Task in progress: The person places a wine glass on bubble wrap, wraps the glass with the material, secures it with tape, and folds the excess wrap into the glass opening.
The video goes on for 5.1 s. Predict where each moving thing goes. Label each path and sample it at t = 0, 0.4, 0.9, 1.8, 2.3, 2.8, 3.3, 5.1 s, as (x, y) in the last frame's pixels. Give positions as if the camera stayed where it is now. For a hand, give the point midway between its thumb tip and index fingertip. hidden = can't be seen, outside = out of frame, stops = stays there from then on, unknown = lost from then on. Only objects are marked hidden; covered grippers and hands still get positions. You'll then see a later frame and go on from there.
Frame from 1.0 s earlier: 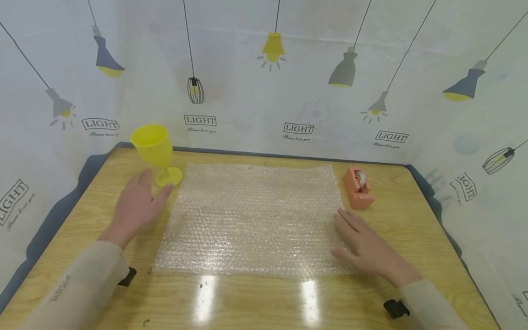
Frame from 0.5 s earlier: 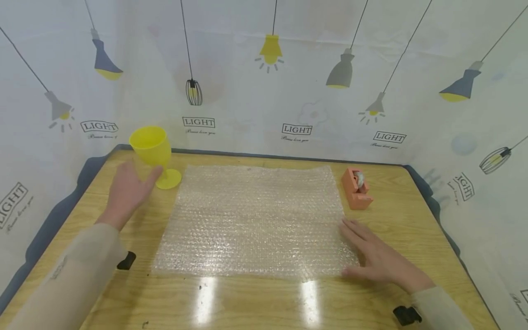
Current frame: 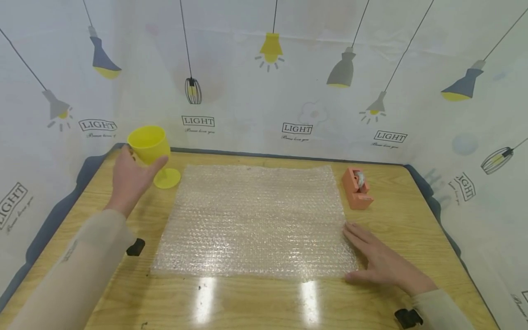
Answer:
yellow plastic wine glass: (154, 155) (154, 155) (155, 154) (153, 157) (159, 159) (172, 165) (181, 171) (224, 190)
left hand: (158, 151) (160, 149) (158, 148) (156, 151) (162, 152) (175, 159) (184, 165) (228, 183)

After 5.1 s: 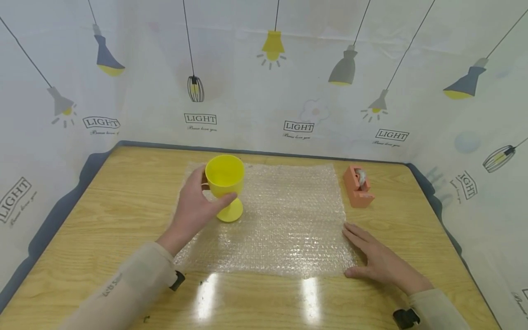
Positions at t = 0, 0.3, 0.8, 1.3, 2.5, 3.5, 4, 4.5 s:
yellow plastic wine glass: (226, 187) (233, 190) (244, 195) (255, 199) (295, 213) (317, 222) (323, 225) (331, 228)
left hand: (230, 180) (236, 183) (247, 187) (257, 191) (294, 206) (316, 214) (322, 216) (329, 218)

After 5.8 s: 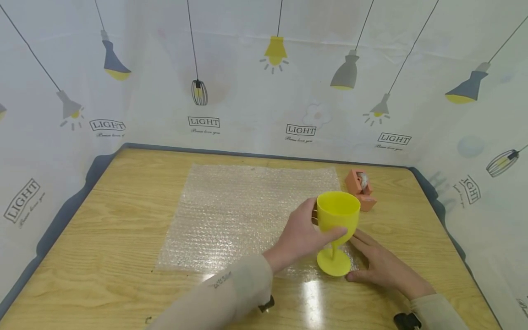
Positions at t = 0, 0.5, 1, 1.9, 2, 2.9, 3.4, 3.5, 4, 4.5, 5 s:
left hand: (334, 214) (321, 201) (323, 202) (330, 207) (330, 207) (331, 202) (330, 210) stops
right hand: (340, 250) (340, 249) (340, 249) (341, 250) (340, 250) (341, 250) (341, 248) (343, 245) (349, 225) (345, 218) (340, 216)

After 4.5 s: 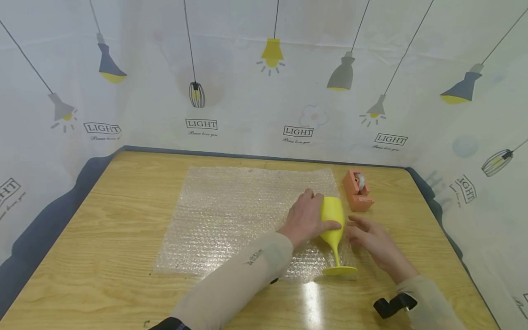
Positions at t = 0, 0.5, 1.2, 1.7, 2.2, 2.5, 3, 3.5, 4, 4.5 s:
yellow plastic wine glass: (332, 229) (331, 229) (326, 228) (322, 228) (317, 228) (314, 227) (309, 227) (305, 228) (299, 227) (294, 227)
clear bubble wrap sheet: (257, 222) (256, 222) (256, 221) (255, 221) (254, 221) (252, 221) (251, 221) (249, 221) (247, 220) (245, 220)
left hand: (328, 212) (327, 212) (321, 210) (316, 211) (310, 208) (308, 208) (301, 210) (296, 210) (289, 212) (289, 209)
right hand: (343, 219) (337, 216) (333, 215) (329, 214) (324, 214) (324, 211) (319, 212) (314, 213) (306, 212) (297, 212)

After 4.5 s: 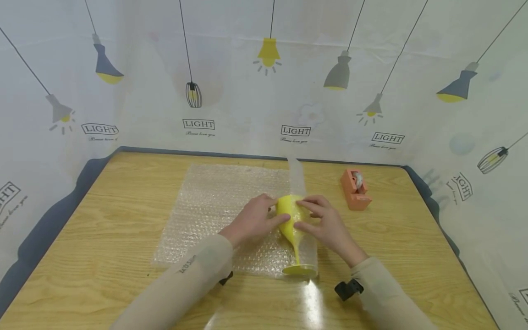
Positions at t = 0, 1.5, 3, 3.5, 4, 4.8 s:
yellow plastic wine glass: (292, 226) (290, 227) (282, 227) (281, 227) (277, 226) (275, 225)
left hand: (287, 208) (283, 215) (275, 206) (273, 208) (264, 214) (274, 209)
right hand: (295, 211) (291, 209) (284, 212) (289, 207) (285, 206) (280, 205)

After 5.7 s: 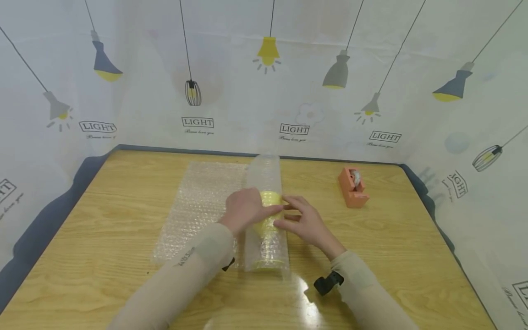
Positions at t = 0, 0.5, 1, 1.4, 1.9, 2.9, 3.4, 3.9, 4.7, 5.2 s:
yellow plastic wine glass: (267, 224) (264, 223) (262, 224) (260, 224) (256, 224) (256, 224) (253, 224) (250, 224) (256, 223) (257, 222)
left hand: (271, 209) (265, 209) (262, 210) (258, 206) (252, 211) (251, 198) (244, 201) (239, 204) (247, 211) (248, 208)
right hand: (278, 206) (276, 208) (274, 208) (271, 208) (268, 208) stops

